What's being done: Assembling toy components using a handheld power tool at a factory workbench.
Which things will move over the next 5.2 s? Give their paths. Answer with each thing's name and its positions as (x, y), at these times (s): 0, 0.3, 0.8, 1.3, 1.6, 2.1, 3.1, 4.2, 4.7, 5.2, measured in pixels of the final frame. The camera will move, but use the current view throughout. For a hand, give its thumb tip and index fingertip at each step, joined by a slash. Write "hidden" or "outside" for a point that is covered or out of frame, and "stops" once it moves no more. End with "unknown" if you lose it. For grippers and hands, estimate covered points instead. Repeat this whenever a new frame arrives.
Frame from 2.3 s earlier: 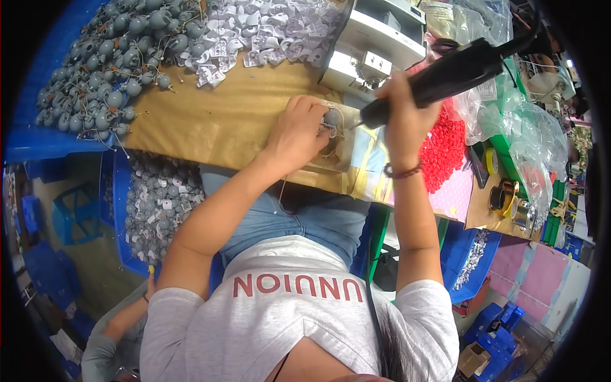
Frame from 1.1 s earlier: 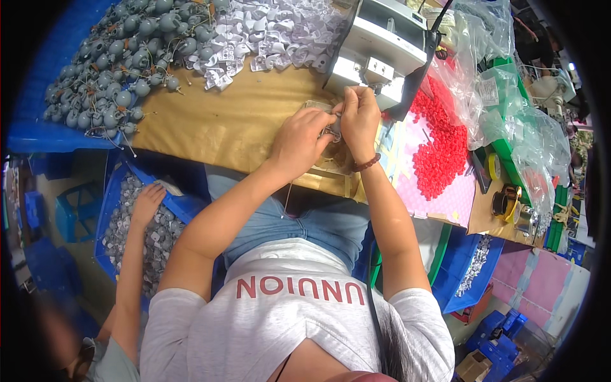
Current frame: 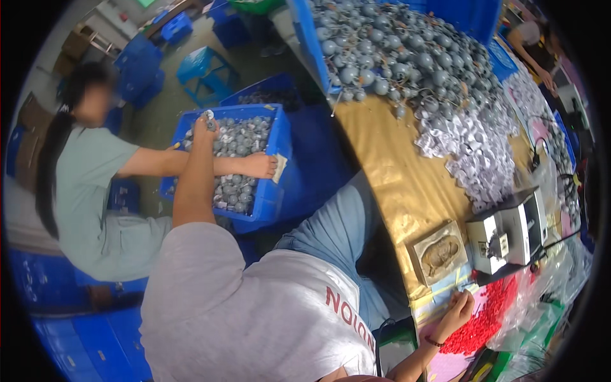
assembled gray and white toy part: (209, 120) (200, 132) hidden hidden hidden hidden hidden hidden hidden hidden
white plastic shell: hidden hidden hidden hidden (423, 151) (457, 196) (452, 251) stops
gray balls joined by cord: hidden hidden hidden hidden hidden hidden (465, 65) (424, 249) (417, 255) (433, 252)
small red plastic piece: hidden hidden hidden hidden hidden (490, 322) (453, 284) hidden (449, 252) hidden
left hand: (206, 115)/(207, 113) (204, 136)/(206, 135) (233, 131)/(231, 128) (427, 151)/(432, 139) (422, 160)/(423, 150) (454, 204)/(458, 198) (463, 83)/(474, 80) (464, 242)/(461, 256) (419, 264)/(432, 255) (420, 255)/(437, 252)
right hand: (466, 297)/(462, 294) (469, 300)/(466, 297) (467, 303)/(464, 299) (481, 317)/(486, 313) (481, 318)/(485, 313) (484, 329)/(490, 323) (450, 284)/(453, 287) (463, 274)/(479, 268) (446, 268)/(450, 260) (435, 271)/(447, 255)

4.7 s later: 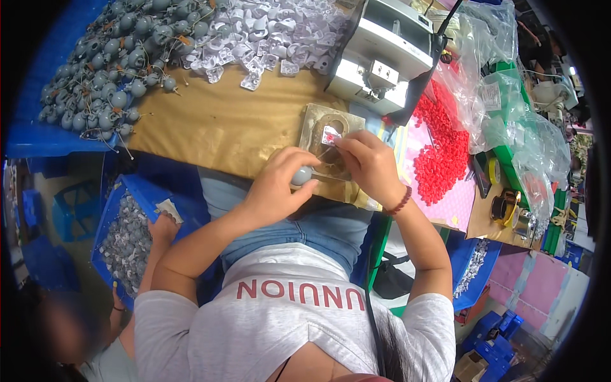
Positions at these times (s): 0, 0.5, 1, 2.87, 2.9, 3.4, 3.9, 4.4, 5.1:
black electric screwdriver: (418, 89) (418, 89) (418, 89) (425, 83) (424, 83) (464, 49) (437, 75) (434, 119) (426, 112)
gray balls joined by cord: (302, 176) (314, 154) (348, 150) (340, 123) (340, 124) (340, 125) (338, 126) (338, 124) hidden
left hand: (312, 181)/(314, 162) (306, 171)/(316, 152) (315, 158)/(332, 139) (331, 142)/(338, 124) (332, 142)/(339, 124) (331, 143)/(337, 124) (330, 142)/(336, 123) (330, 143)/(336, 129) (329, 143)/(333, 128)
right hand: (344, 153)/(339, 143) (340, 163)/(332, 140) (373, 171)/(372, 149) (419, 82)/(430, 72) (420, 82)/(429, 73) (427, 30)/(456, 15) (373, 78)/(399, 43) (354, 117)/(387, 79) (347, 121)/(372, 89)

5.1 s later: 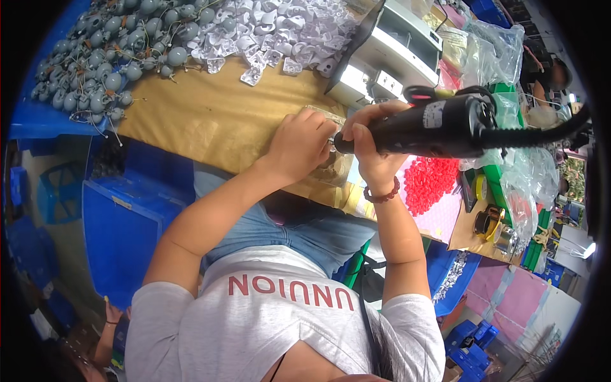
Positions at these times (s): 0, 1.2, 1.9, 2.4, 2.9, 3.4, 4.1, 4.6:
black electric screwdriver: (425, 129) (419, 102) stops
white plastic shell: (331, 144) (327, 145) (173, 143) (129, 206) (142, 221) (166, 243) stops
gray balls joined by cord: hidden (333, 135) (186, 174) (145, 216) (162, 227) (180, 238) stops
large blue plastic bin: (129, 239) (129, 239) (129, 239) (129, 239) (129, 239) (122, 218) (122, 207) (122, 207)
left hand: (323, 147)/(329, 133) (324, 149)/(331, 131) (168, 149)/(172, 136) (128, 211)/(128, 208) (137, 228)/(137, 231) (194, 214)/(191, 207) (208, 188)/(207, 185) (285, 100)/(281, 90)
right hand: (347, 131)/(377, 101) (347, 105)/(345, 107) (400, 136)/(394, 132) (420, 144)/(416, 141) (424, 147)/(420, 143) (424, 149)/(420, 145) (431, 146)/(434, 138) (427, 141)/(428, 137)

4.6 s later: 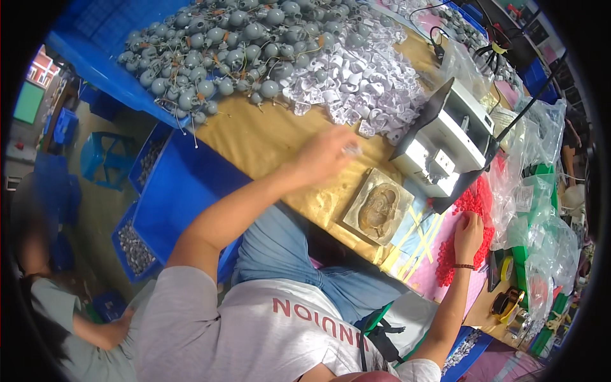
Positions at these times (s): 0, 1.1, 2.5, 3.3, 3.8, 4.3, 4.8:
white plastic shell: (351, 149) (381, 202) stops
gray balls joined by cord: hidden (282, 95) (353, 224) (397, 213) (425, 218) (393, 207) (391, 196)
small red plastic piece: (465, 214) (385, 205) (381, 203) hidden hidden hidden hidden
left hand: (356, 158)/(354, 148) (277, 88)/(278, 85) (354, 232)/(365, 210) (364, 219)/(379, 204) (366, 218)/(378, 205) (364, 217)/(380, 205) (376, 206)/(385, 195)
right hand: (467, 218)/(468, 214) (388, 211)/(390, 207) (387, 218)/(385, 207) (415, 231)/(424, 213) (418, 215)/(425, 203) (392, 217)/(397, 197) (385, 206)/(399, 181)

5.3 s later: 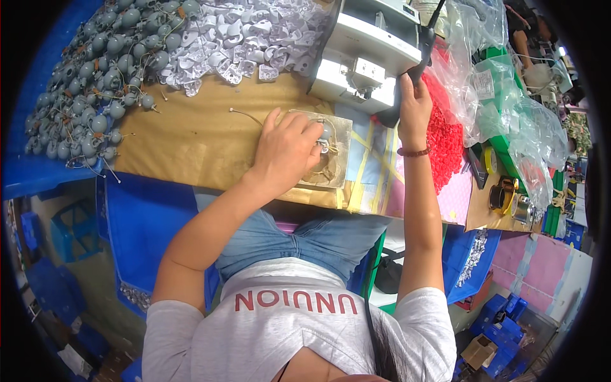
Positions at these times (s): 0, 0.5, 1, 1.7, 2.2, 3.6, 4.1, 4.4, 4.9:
black electric screwdriver: (409, 81) (450, 33) (415, 73) (423, 107) (418, 109) (408, 81) stops
white plastic shell: (323, 145) (324, 146) (323, 147) (323, 146) (323, 146) (317, 146) (319, 146) (284, 140) (164, 210)
gray balls joined by cord: (325, 132) (325, 133) (326, 134) (324, 134) (323, 135) (325, 136) (325, 137) (282, 127) (162, 200)
left hand: (315, 148)/(318, 130) (316, 150)/(319, 129) (316, 150)/(318, 130) (316, 148)/(317, 131) (317, 150)/(319, 131) (316, 150)/(318, 133) (317, 151)/(319, 134) (279, 144)/(276, 120) (165, 211)/(161, 203)
right hand: (403, 77)/(408, 71) (387, 36)/(406, 32) (349, 85)/(378, 52) (335, 118)/(372, 70) (337, 118)/(371, 74) (332, 101)/(334, 104) (337, 97)/(337, 101) (389, 106)/(374, 103) (410, 124)/(409, 115)

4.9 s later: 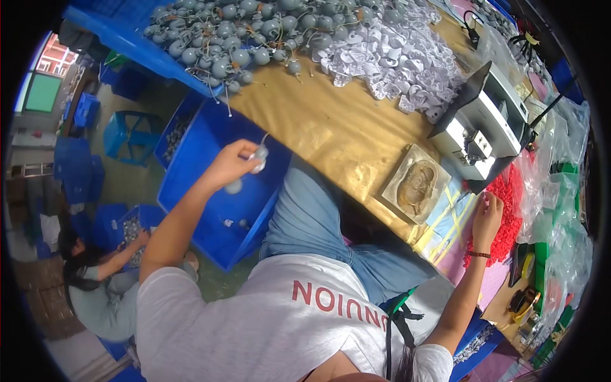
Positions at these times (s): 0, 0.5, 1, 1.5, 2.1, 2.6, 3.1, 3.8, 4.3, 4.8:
white plastic shell: hidden (378, 90) (422, 186) stops
small red plastic piece: hidden (488, 193) (442, 191) (421, 183) (421, 182) (421, 182) (421, 182) (421, 182) hidden hidden
gray balls joined by cord: hidden hidden hidden hidden (368, 15) (392, 25) (408, 142) (399, 181) (396, 200) (441, 209)
left hand: (257, 166)/(256, 157) (369, 101)/(379, 95) (416, 191)/(426, 179) (381, 64)/(390, 57) (359, 21)/(362, 14) (387, 23)/(389, 20) (422, 132)/(417, 126) (408, 186)/(413, 175) (394, 212)/(409, 189) (396, 191)/(421, 181)
right hand: (486, 202)/(487, 194) (488, 204)/(490, 199) (440, 195)/(449, 193) (418, 190)/(422, 186) (438, 190)/(448, 178) (451, 186)/(456, 179) (445, 172)/(453, 157) (440, 192)/(439, 179) (426, 202)/(423, 182) (448, 218)/(450, 197)

